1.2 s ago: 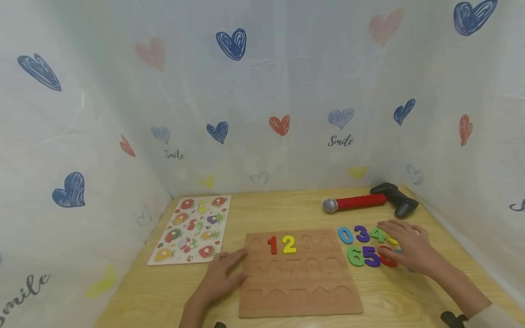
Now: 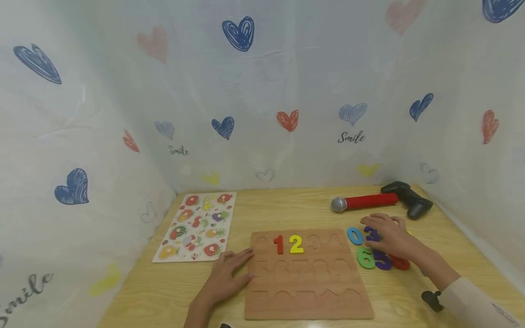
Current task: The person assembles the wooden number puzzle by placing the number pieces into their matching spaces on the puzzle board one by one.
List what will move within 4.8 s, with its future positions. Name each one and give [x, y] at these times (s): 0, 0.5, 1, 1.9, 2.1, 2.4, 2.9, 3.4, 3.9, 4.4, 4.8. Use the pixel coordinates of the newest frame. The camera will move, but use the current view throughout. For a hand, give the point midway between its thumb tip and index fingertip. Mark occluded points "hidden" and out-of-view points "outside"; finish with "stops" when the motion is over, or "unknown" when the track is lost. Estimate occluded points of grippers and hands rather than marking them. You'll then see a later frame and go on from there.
blue number 0 piece: [355, 236] [355, 236] [353, 234] [344, 231] [338, 231] [330, 231] [317, 235] [305, 238] [294, 239] [286, 240] [279, 241]
right hand: [363, 236] [355, 237] [352, 238] [342, 236] [337, 236] [328, 236] [315, 239] [304, 243] [294, 244] [283, 246] [276, 246]

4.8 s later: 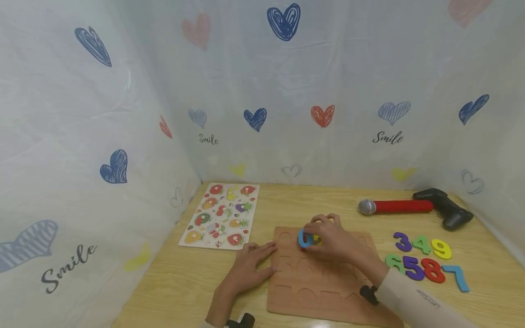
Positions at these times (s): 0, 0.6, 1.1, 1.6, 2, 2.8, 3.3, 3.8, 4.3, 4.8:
blue number 0 piece: [305, 239] [295, 238] [289, 239] stops
right hand: [302, 244] [293, 244] [285, 243] [283, 245] [281, 245] [284, 245] [301, 246] [317, 247] [331, 251] [342, 254]

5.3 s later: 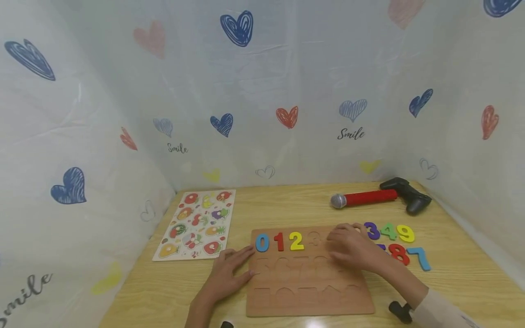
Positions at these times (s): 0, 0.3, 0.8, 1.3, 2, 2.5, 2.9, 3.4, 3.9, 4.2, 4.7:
purple number 3 piece: [372, 231] [372, 231] [372, 231] [372, 231] [373, 231] [373, 230] [372, 230] [365, 230] [358, 231] [353, 233] [346, 234]
right hand: [328, 252] [335, 253] [346, 250] [357, 245] [367, 237] [369, 235] [368, 235] [362, 234] [355, 236] [350, 238] [343, 240]

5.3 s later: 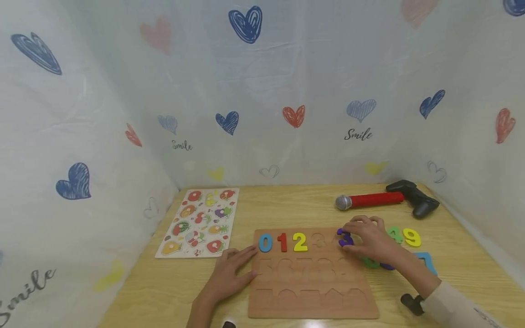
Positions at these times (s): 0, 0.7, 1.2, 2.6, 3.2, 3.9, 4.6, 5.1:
purple number 3 piece: [345, 237] [335, 239] [330, 239] [319, 241] stops
right hand: [342, 243] [332, 245] [326, 245] [316, 246] [317, 246] [340, 245] [361, 242] [370, 240]

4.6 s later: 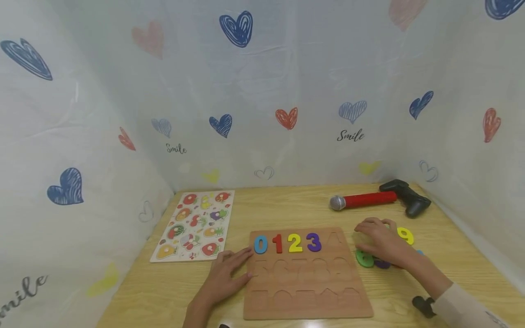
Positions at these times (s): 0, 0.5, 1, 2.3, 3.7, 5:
green number 4 piece: hidden hidden [383, 234] [388, 233] [379, 233] [358, 235]
right hand: [355, 241] [364, 240] [373, 240] [383, 238] [377, 237] [356, 240]

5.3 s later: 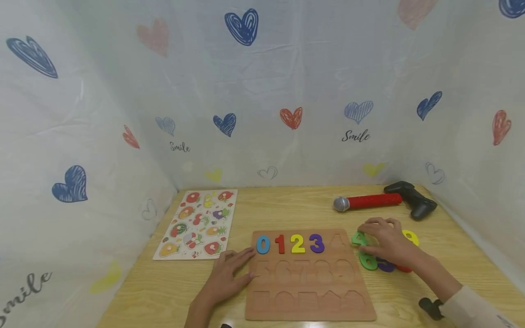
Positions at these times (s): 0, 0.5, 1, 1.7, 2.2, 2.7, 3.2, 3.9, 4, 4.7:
green number 4 piece: [359, 239] [354, 240] [348, 241] [341, 241] stops
right hand: [358, 243] [351, 245] [345, 245] [337, 247] [334, 247] [334, 246] [345, 244] [361, 248] [362, 249] [376, 253]

